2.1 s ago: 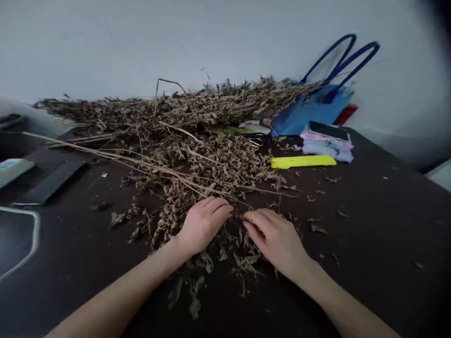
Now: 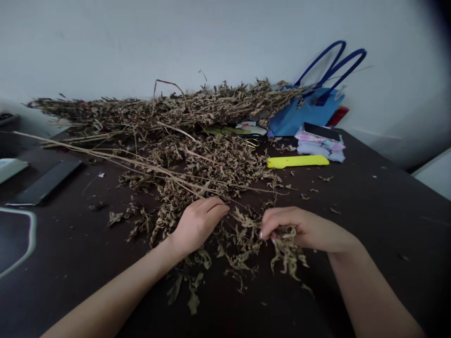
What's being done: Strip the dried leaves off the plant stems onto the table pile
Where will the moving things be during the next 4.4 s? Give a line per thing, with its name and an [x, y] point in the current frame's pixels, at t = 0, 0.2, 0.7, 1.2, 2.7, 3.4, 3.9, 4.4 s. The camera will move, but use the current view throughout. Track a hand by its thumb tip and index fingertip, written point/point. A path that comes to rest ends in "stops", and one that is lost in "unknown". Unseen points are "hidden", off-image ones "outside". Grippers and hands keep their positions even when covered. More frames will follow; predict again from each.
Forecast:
left hand: [224, 213]/[230, 210] [226, 214]/[232, 210] [233, 218]/[237, 218] [230, 214]/[235, 212] [200, 226]/[198, 234] [199, 183]/[205, 187] [196, 180]/[203, 182] [202, 188]/[207, 185]
right hand: [275, 239]/[263, 240] [278, 230]/[266, 232] [275, 229]/[260, 226] [270, 224]/[263, 229] [270, 196]/[265, 201] [269, 199]/[265, 206] [263, 202]/[262, 213] [256, 202]/[253, 209]

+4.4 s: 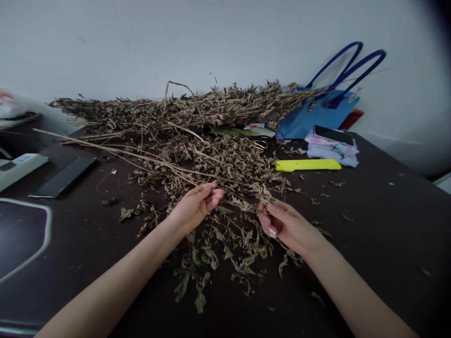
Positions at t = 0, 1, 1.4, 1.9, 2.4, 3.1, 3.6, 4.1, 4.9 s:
left hand: [210, 188]/[216, 186] [218, 194]/[223, 193] [217, 195]/[221, 193] [218, 195]/[221, 193] [217, 196]/[220, 192] [215, 194]/[221, 191] [220, 197]/[226, 196] stops
right hand: [266, 205]/[262, 212] [258, 207]/[263, 214] [262, 201]/[266, 210] [272, 201]/[268, 194] [258, 224]/[254, 225] [268, 204]/[257, 214] [264, 206]/[264, 226] [266, 201]/[261, 214] [265, 202]/[255, 210]

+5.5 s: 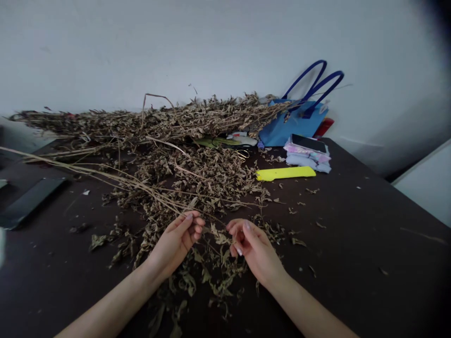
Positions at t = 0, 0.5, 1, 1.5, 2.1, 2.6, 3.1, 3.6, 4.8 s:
left hand: [194, 219]/[198, 215] [197, 221]/[202, 219] [203, 225]/[207, 223] [199, 222]/[205, 220] [197, 221]/[203, 219] [199, 222]/[204, 220] [195, 219]/[201, 218] [197, 220]/[202, 219] [201, 225]/[207, 226]
right hand: [244, 223]/[233, 234] [234, 232]/[233, 241] [231, 231]/[231, 243] [234, 227]/[229, 228] [228, 244]/[224, 236] [229, 237]/[223, 237] [231, 243]/[233, 252] [227, 248]/[223, 237] [222, 248]/[221, 248]

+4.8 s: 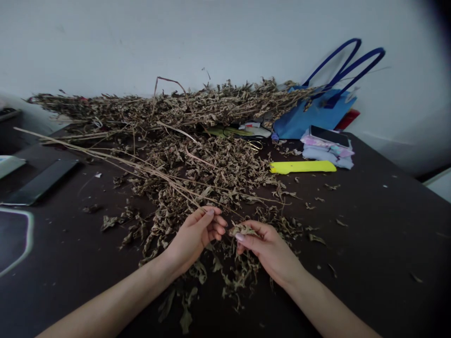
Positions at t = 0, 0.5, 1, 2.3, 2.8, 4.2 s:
right hand: [237, 236]/[235, 236] [238, 234]/[238, 236] [237, 234]/[237, 237] [244, 248]/[238, 253] [243, 240]/[233, 248] [236, 231]/[233, 244]

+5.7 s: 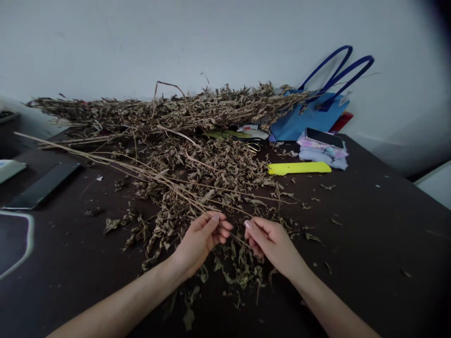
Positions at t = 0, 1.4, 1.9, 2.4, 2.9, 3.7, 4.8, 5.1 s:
long branched dried plant stem: [167, 182] [167, 183] [168, 184] [170, 179] [170, 176] [173, 163] [220, 160] [227, 179]
left hand: [222, 216]/[225, 219] [221, 216]/[225, 219] [218, 215]/[223, 217] [216, 212]/[225, 212] [186, 192]/[185, 188] [141, 162]/[145, 159] [205, 154]/[210, 155] [233, 177]/[236, 178]
right hand: [246, 223]/[249, 240] [248, 231]/[235, 228] [242, 236]/[237, 233] [254, 224]/[247, 226] [268, 213]/[257, 215] [275, 216]/[263, 217] [287, 194]/[279, 196] [258, 214]/[257, 193]

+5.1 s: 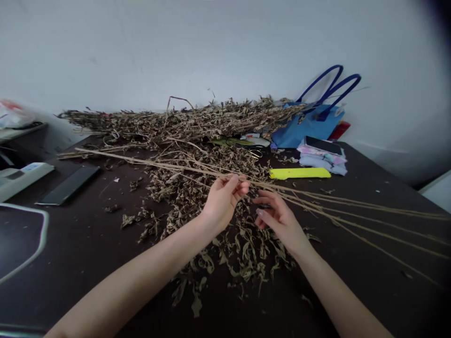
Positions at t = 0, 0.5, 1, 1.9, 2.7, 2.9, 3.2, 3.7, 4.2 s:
long branched dried plant stem: [233, 178] [232, 188] [229, 189] [216, 172] [211, 157] [210, 155] [210, 154] [219, 162] [219, 169]
left hand: [237, 177]/[240, 178] [250, 194]/[255, 195] [236, 212]/[243, 208] [161, 169]/[161, 163] [175, 174]/[176, 174] [179, 180]/[181, 179] [186, 188]/[189, 187] [182, 192]/[187, 188] [183, 189]/[183, 188]
right hand: [260, 210]/[260, 193] [264, 205]/[260, 198] [272, 200]/[266, 194] [290, 192]/[285, 188] [303, 187]/[297, 185] [303, 187]/[297, 185] [304, 187]/[298, 185] [296, 189]/[291, 187] [294, 191]/[288, 187]

